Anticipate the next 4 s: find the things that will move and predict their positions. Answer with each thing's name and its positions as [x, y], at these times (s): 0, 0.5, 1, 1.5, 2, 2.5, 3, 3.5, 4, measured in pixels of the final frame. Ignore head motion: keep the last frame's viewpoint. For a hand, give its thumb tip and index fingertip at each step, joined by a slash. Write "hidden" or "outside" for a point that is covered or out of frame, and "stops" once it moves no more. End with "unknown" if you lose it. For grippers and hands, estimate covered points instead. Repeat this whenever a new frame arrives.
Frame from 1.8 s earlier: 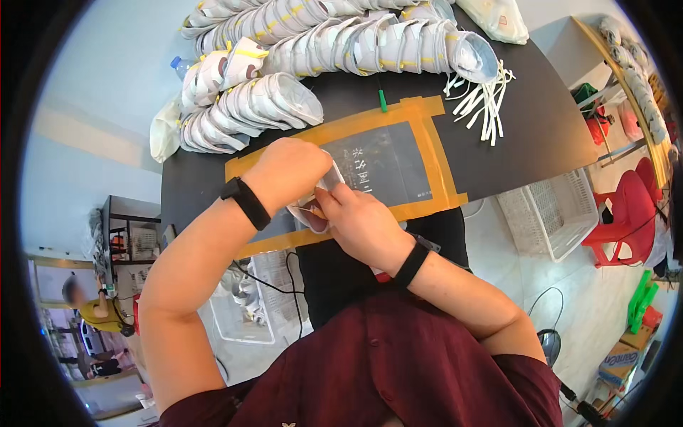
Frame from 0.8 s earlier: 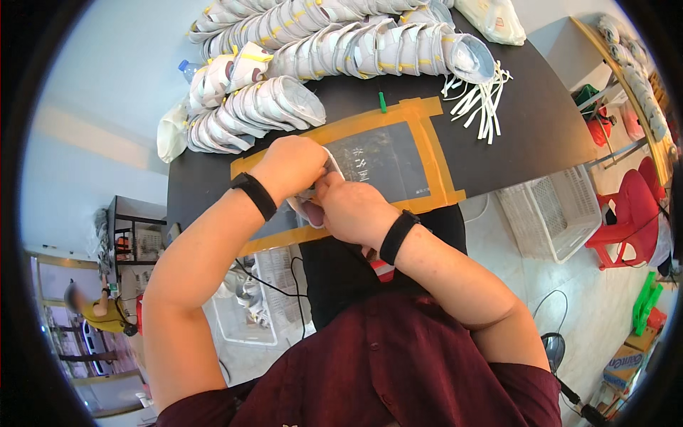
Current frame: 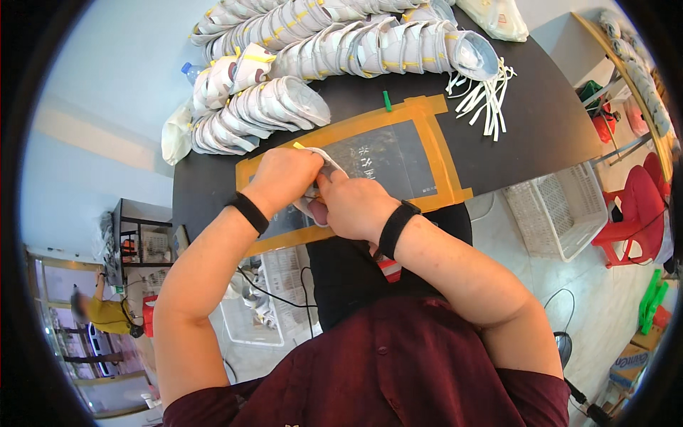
white and mauve shoe upper: [316, 188] [317, 189] [311, 188] [309, 187] [301, 184] [316, 186] [319, 187] [305, 184] [303, 182]
left hand: [314, 169]/[308, 170] [312, 169]/[305, 169] [308, 167]/[301, 169] [306, 167]/[300, 169] [298, 158]/[290, 158] [316, 170]/[310, 169] [323, 172]/[318, 166] [304, 163]/[301, 159] [302, 170]/[300, 167]
right hand: [322, 209]/[332, 191] [321, 211]/[334, 197] [316, 204]/[326, 191] [317, 206]/[325, 186] [316, 203]/[325, 181] [318, 200]/[330, 182] [316, 207]/[334, 204] [321, 199]/[320, 186] [320, 205]/[317, 189]

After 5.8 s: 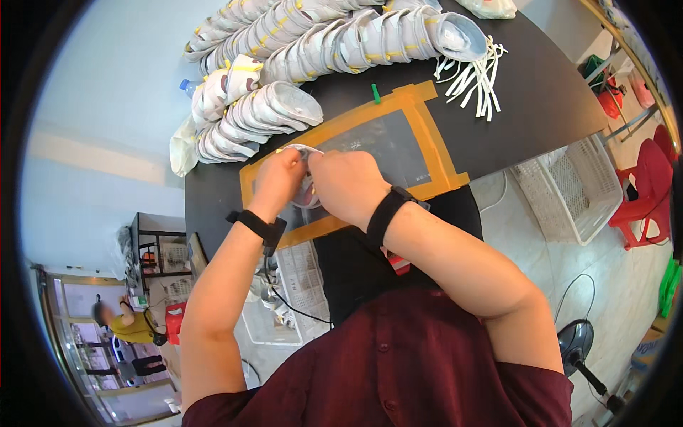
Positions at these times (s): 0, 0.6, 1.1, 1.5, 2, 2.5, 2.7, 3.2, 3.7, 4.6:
white and mauve shoe upper: [305, 177] [308, 174] [310, 173] [309, 173] [310, 171] [309, 168] [312, 173] [308, 185] [291, 210] [311, 243]
wooden-handled lacing awl: hidden hidden hidden hidden hidden hidden [342, 124] [326, 181] [311, 240] [340, 193]
left hand: [301, 165]/[298, 167] [301, 163]/[301, 166] [302, 162]/[302, 167] [301, 161]/[301, 167] [301, 160]/[301, 163] [300, 155]/[292, 159] [301, 162]/[297, 162] [304, 179]/[304, 176] [304, 219]/[302, 190] [286, 245]/[300, 234]
right hand: [324, 186]/[324, 182] [326, 180]/[326, 182] [327, 176]/[329, 177] [325, 175]/[326, 177] [319, 169]/[324, 166] [331, 168]/[330, 160] [333, 150]/[346, 134] [324, 195]/[328, 185] [328, 252]/[319, 234] [335, 207]/[329, 215]

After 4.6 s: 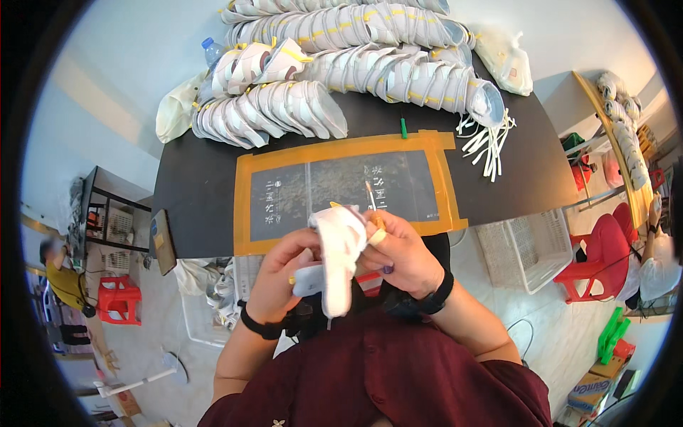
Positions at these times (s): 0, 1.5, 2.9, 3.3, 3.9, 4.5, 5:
white and mauve shoe upper: [335, 254] [326, 180] [332, 176] stops
wooden-handled lacing awl: [376, 213] [336, 228] [321, 217] stops
left hand: [308, 251]/[322, 243] [294, 179]/[297, 147] [310, 180]/[313, 172] [313, 177]/[318, 168] [313, 172]/[315, 164] [312, 175]/[317, 167] [310, 172]/[317, 158]
right hand: [370, 226]/[358, 231] [343, 220]/[335, 206] [330, 222]/[326, 187] stops

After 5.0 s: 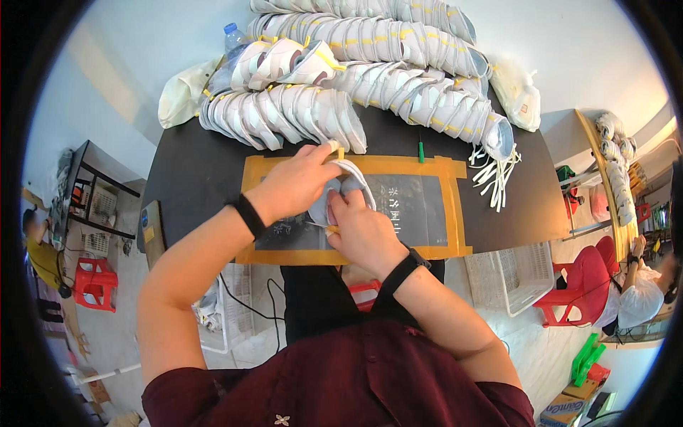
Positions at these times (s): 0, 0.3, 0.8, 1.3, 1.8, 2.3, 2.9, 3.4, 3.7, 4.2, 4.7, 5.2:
white and mauve shoe upper: [344, 190] [340, 188] [340, 193] [338, 206] [330, 218] [327, 228] [322, 225] [323, 226] [318, 223] [309, 224] [308, 221] [306, 219]
wooden-handled lacing awl: [329, 228] [329, 227] [333, 254] [362, 202] [347, 209] [334, 216] [332, 237] [325, 236] [321, 235] [313, 234] [322, 216] [318, 221]
left hand: [322, 183]/[331, 171] [311, 192]/[302, 176] [328, 192]/[325, 182] [331, 209]/[324, 182] [322, 222]/[313, 193] [321, 229]/[313, 197] [314, 229]/[300, 201] [311, 226]/[299, 203] [309, 222]/[299, 203] [298, 216]/[300, 208] [298, 205]/[304, 199] [298, 203]/[307, 193]
right hand: [336, 235]/[337, 199] [333, 236]/[336, 197] [334, 262]/[334, 209] [349, 212]/[351, 202] [335, 217]/[337, 206] [330, 226]/[339, 206] [335, 244]/[342, 237] [332, 252]/[337, 239] [321, 247]/[331, 236] [317, 229]/[311, 229] [324, 222]/[317, 226] [320, 230]/[322, 221]

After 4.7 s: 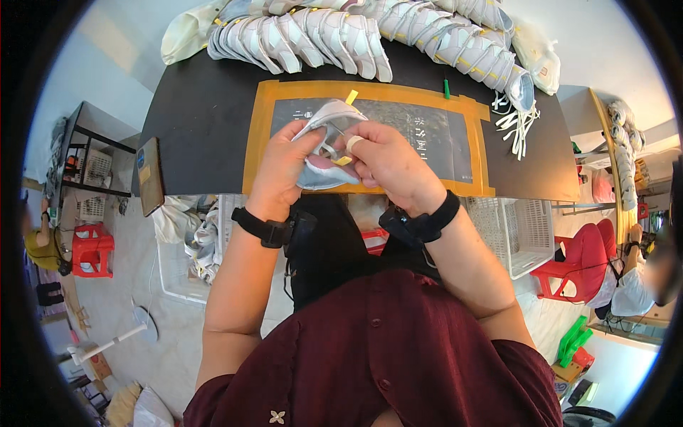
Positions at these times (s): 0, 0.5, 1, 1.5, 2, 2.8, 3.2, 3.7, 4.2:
white and mauve shoe upper: [330, 144] [328, 141] [312, 146] [305, 157] [284, 146] [304, 154] [346, 149] [345, 224] [354, 223]
wooden-handled lacing awl: [347, 139] [343, 143] [331, 145] [323, 156] [345, 176] [378, 139] [389, 137] [391, 176] [400, 196]
left hand: [320, 127]/[325, 123] [321, 124]/[329, 116] [307, 127]/[319, 120] [297, 140]/[310, 126] [268, 136]/[275, 112] [289, 145]/[293, 129] [340, 194]/[318, 145] [323, 206]/[308, 163] [316, 176]/[330, 186]
right hand: [349, 145]/[339, 150] [344, 152]/[347, 144] [339, 163]/[335, 149] [331, 175]/[329, 158] [338, 191]/[336, 168] [360, 147]/[352, 121] [347, 143]/[366, 138] [389, 196]/[377, 191] [392, 223]/[356, 190]

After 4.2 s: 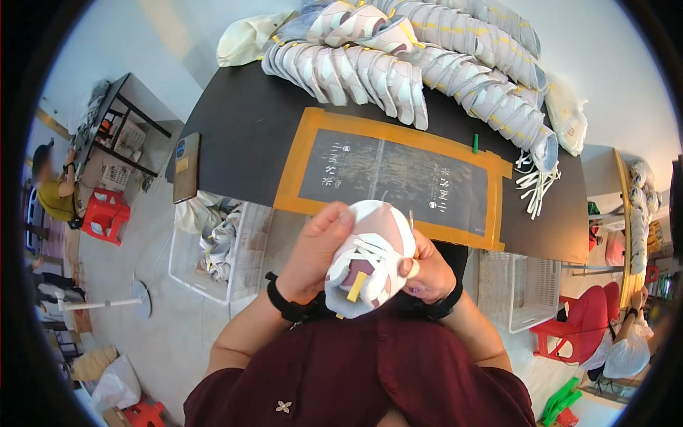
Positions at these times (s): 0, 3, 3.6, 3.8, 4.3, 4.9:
white and mauve shoe upper: [418, 98] [411, 99] [448, 105] [491, 127] [496, 168] [450, 269]
wooden-handled lacing awl: [413, 241] [420, 103] [470, 112] [512, 147] [486, 224] [442, 259]
right hand: [402, 265]/[375, 230] [408, 112]/[414, 108] [453, 112]/[453, 116] [500, 139]/[495, 137] [479, 222]/[474, 207] [437, 272]/[457, 224]

